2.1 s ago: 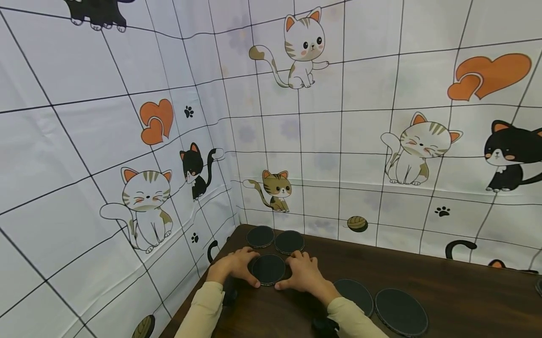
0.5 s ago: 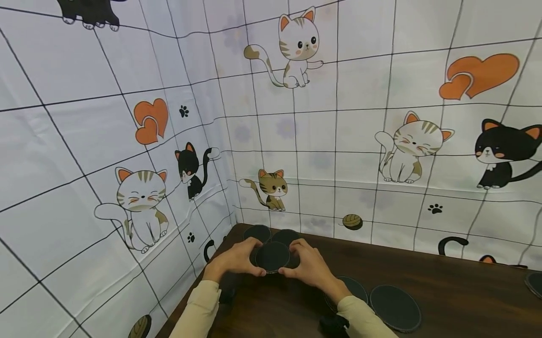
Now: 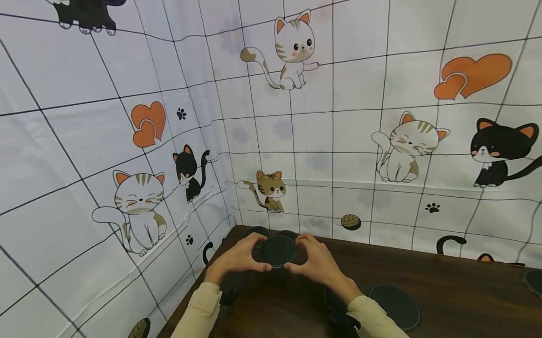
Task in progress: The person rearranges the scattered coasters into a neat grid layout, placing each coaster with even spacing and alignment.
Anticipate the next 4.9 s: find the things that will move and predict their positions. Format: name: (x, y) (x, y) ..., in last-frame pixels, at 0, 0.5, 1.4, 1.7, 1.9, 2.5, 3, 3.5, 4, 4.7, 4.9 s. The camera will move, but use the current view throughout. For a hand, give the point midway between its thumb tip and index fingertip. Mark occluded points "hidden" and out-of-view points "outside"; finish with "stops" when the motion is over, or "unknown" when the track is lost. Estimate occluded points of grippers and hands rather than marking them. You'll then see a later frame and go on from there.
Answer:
round black coaster: (278, 251) (293, 253) (315, 254) (328, 255) (335, 257) (344, 260) (359, 266) (371, 269) (381, 271) (388, 275) (396, 277)
left hand: (271, 252) (285, 255) (307, 254) (319, 254) (328, 256) (336, 260) (349, 265) (361, 268) (370, 269) (377, 273) (385, 275)
right hand: (292, 255) (307, 257) (331, 258) (344, 260) (353, 262) (362, 267) (378, 273) (392, 277) (403, 280) (411, 284) (418, 287)

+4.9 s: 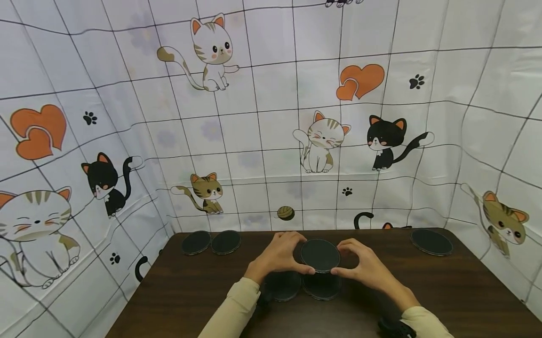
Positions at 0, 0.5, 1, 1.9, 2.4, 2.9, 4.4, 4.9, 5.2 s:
round black coaster: (320, 255) (338, 259) (344, 261) (364, 273) (364, 280) (364, 280) (367, 285) stops
left hand: (312, 255) (329, 259) (334, 261) (351, 271) (351, 280) (352, 279) (381, 247) (390, 241) (401, 241)
right hand: (337, 260) (355, 263) (361, 264) (381, 273) (380, 282) (381, 282) (417, 253) (445, 255) (449, 253)

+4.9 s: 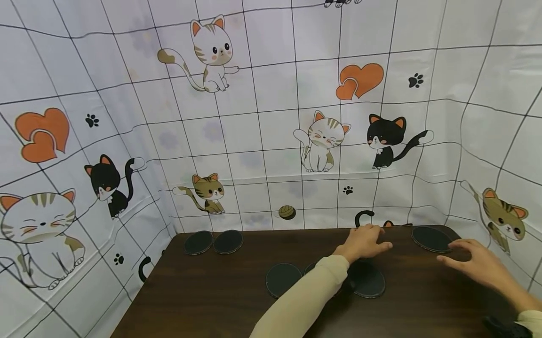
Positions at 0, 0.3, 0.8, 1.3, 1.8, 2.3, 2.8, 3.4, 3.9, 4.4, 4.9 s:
left hand: (391, 239) (401, 239) (403, 237) (408, 237) (410, 240) stops

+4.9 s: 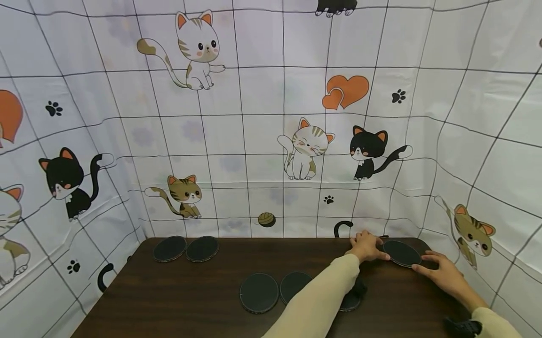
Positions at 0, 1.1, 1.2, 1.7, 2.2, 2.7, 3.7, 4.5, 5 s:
round black coaster: (402, 253) (391, 236) (389, 235) (379, 235) (370, 234) (357, 242) (343, 266) (348, 299) (350, 320)
left hand: (388, 251) (376, 237) (373, 238) (362, 240) (352, 239) (340, 246) (325, 271) (328, 303) (331, 323)
right hand: (420, 261) (411, 242) (409, 240) (400, 239) (391, 240) (379, 247) (365, 270) (372, 302) (377, 319)

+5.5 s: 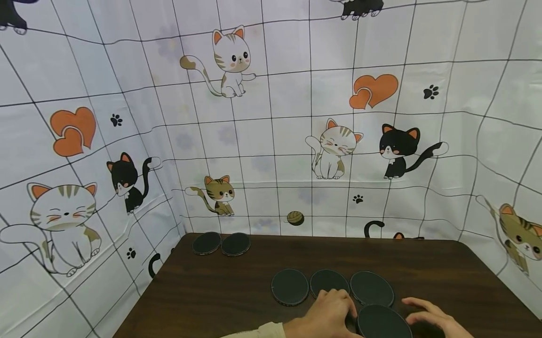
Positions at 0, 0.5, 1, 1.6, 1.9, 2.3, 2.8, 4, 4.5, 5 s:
left hand: (363, 331) (361, 337) (360, 336) (319, 292) (298, 279) (279, 268) (251, 258) (227, 249) stops
right hand: (414, 326) outside unknown

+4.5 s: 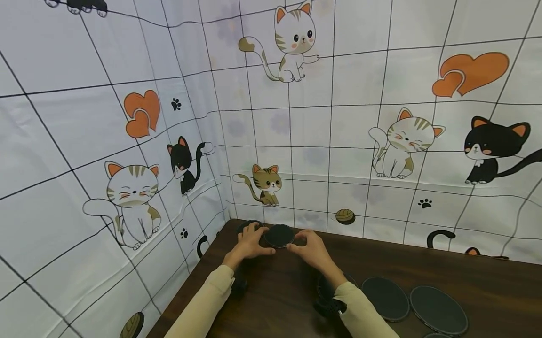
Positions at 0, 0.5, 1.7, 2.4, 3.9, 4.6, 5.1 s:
round black coaster: (279, 236) (279, 236) (280, 236) (284, 238) (289, 244) (290, 241) (293, 230)
right hand: (294, 241) (296, 242) (296, 242) (298, 242) (302, 249) (303, 245) (307, 235)

